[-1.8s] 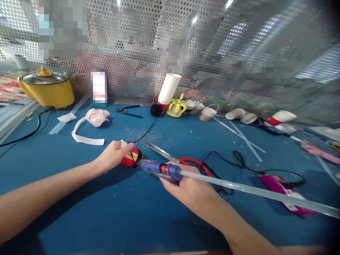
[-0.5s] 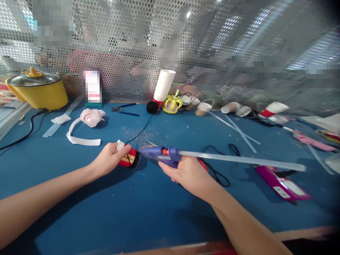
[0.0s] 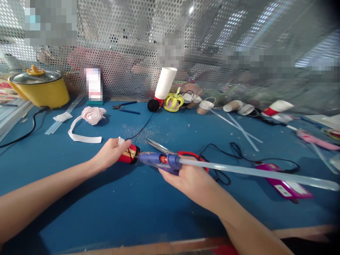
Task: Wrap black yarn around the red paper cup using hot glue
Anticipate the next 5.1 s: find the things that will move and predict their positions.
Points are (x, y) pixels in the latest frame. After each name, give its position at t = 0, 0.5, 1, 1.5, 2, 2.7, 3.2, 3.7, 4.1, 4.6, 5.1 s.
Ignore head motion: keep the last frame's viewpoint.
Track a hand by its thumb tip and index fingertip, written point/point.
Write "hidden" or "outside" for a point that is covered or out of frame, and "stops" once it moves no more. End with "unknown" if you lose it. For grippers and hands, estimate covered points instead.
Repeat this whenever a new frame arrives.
red paper cup: (129, 153) (129, 153) (126, 144) (130, 147) (132, 152) (134, 156) (135, 157) (135, 157) (134, 155) (129, 143) (131, 150)
blue hot glue gun: (161, 161) (165, 152) (174, 122) (162, 128) (171, 129) stops
left hand: (132, 141)/(121, 152) (133, 141)/(124, 151) (126, 134)/(123, 145) (129, 139)/(127, 149) (135, 144)/(131, 153) (138, 148)/(131, 155) (140, 157)/(138, 160) (138, 158)/(139, 163) (138, 156)/(138, 159) (133, 142)/(135, 142) (136, 144)/(136, 148)
right hand: (162, 167)/(161, 169) (163, 160)/(165, 163) (170, 126)/(174, 132) (158, 125)/(161, 134) (137, 130)/(138, 134) (147, 124)/(149, 131) (144, 128)/(146, 135) (141, 132)/(144, 140) (137, 137)/(141, 145) (143, 132)/(145, 143) (150, 137)/(147, 144)

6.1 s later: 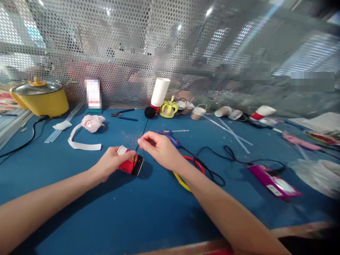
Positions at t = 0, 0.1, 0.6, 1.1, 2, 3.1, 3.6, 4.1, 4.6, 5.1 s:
red paper cup: (130, 162) (129, 161) (128, 156) stops
left hand: (138, 151)/(130, 157) (137, 149)/(130, 157) (134, 146)/(129, 153) (133, 146)/(130, 153) (134, 148)/(130, 154) (132, 146)/(129, 152) (134, 147)/(129, 153) (135, 151)/(131, 157) (135, 151)/(130, 157) (134, 148)/(131, 154)
right hand: (137, 141)/(138, 147) (140, 152)/(143, 154) (143, 159)/(145, 162) (137, 165)/(136, 151) (145, 152)/(148, 156) (149, 150)/(145, 151) (143, 154)/(148, 163) (140, 156)/(139, 153) (148, 150)/(150, 154) (136, 159)/(144, 167)

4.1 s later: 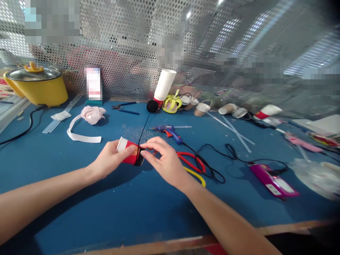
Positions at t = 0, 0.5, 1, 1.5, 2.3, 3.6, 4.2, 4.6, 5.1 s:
red paper cup: (131, 153) (132, 152) (129, 152) (129, 153) (134, 159) (130, 152) stops
blue hot glue gun: (169, 130) (169, 130) (169, 130) (169, 130) (169, 130) (169, 142) (162, 156) (161, 158) (160, 161)
left hand: (137, 146)/(133, 151) (137, 146)/(131, 151) (136, 142)/(133, 148) (136, 143)/(132, 148) (140, 149)/(133, 157) (133, 141)/(126, 152) (132, 138)/(121, 148) stops
right hand: (143, 151)/(141, 148) (151, 145)/(152, 150) (138, 154)/(146, 163) (141, 152)/(140, 148) (146, 138)/(136, 137) (163, 152)/(162, 151) (163, 160)/(160, 162) (162, 163)/(165, 167) (161, 165)/(166, 171)

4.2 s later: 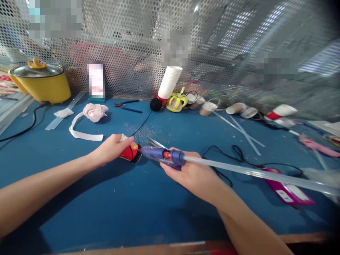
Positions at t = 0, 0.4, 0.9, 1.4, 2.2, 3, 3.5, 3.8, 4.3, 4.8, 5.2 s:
blue hot glue gun: (165, 157) (163, 159) (162, 162) (165, 155) (166, 155) (167, 146) (165, 155) (164, 158) (161, 164) (167, 148) (166, 143)
left hand: (134, 137)/(122, 147) (134, 137)/(122, 146) (134, 136)/(123, 146) (135, 139)/(122, 148) (134, 140)/(123, 150) (134, 144)/(123, 152) (134, 140)/(123, 149) (134, 139)/(122, 148) (134, 138)/(121, 148) (133, 141)/(123, 151) (134, 142)/(124, 152)
right hand: (165, 161)/(162, 163) (165, 163)/(168, 168) (164, 166)/(169, 172) (167, 161)/(163, 165) (167, 162)/(163, 163) (164, 157)/(170, 166) (167, 162)/(163, 164) (166, 163)/(166, 169) (164, 169)/(166, 174) (164, 159)/(167, 165) (161, 154)/(166, 161)

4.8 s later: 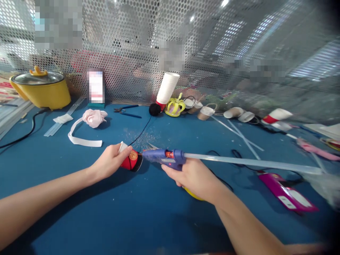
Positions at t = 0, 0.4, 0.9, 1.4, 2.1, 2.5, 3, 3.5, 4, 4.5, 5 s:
red paper cup: (131, 159) (132, 159) (127, 148) (129, 150) (129, 151) (126, 148) (138, 165) (139, 168) (134, 159) (139, 165) (138, 163)
blue hot glue gun: (166, 157) (164, 151) (179, 132) (177, 137) stops
black yarn: (143, 130) (143, 130) (143, 130) (143, 130) (143, 130) (143, 130) (143, 130) (146, 133) (157, 136) (156, 136) (154, 135)
left hand: (132, 148)/(122, 158) (133, 148)/(123, 158) (125, 137)/(119, 149) (127, 145)/(123, 154) (125, 143)/(125, 151) (122, 134)/(123, 143) (137, 161)/(127, 169) (139, 164)/(128, 171) (138, 149)/(131, 157) (142, 159)/(134, 165) (141, 161)/(137, 164)
right hand: (163, 165)/(167, 172) (160, 161)/(166, 167) (174, 132)/(176, 140) unknown

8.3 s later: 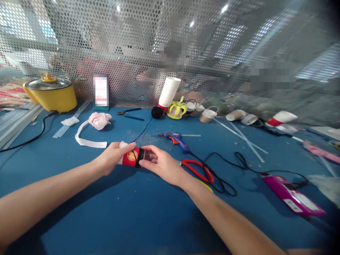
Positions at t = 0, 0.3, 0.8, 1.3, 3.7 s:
blue hot glue gun: (176, 138) (176, 138) (176, 138) (174, 133) (157, 171)
right hand: (138, 162)/(139, 151) (144, 152)/(147, 157) (165, 152)/(166, 149) (176, 142)/(177, 137) (162, 174)/(162, 177)

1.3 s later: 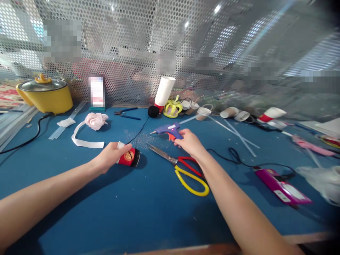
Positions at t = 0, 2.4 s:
blue hot glue gun: (170, 130) (153, 166)
right hand: (173, 140)/(173, 135) (159, 170)/(159, 173)

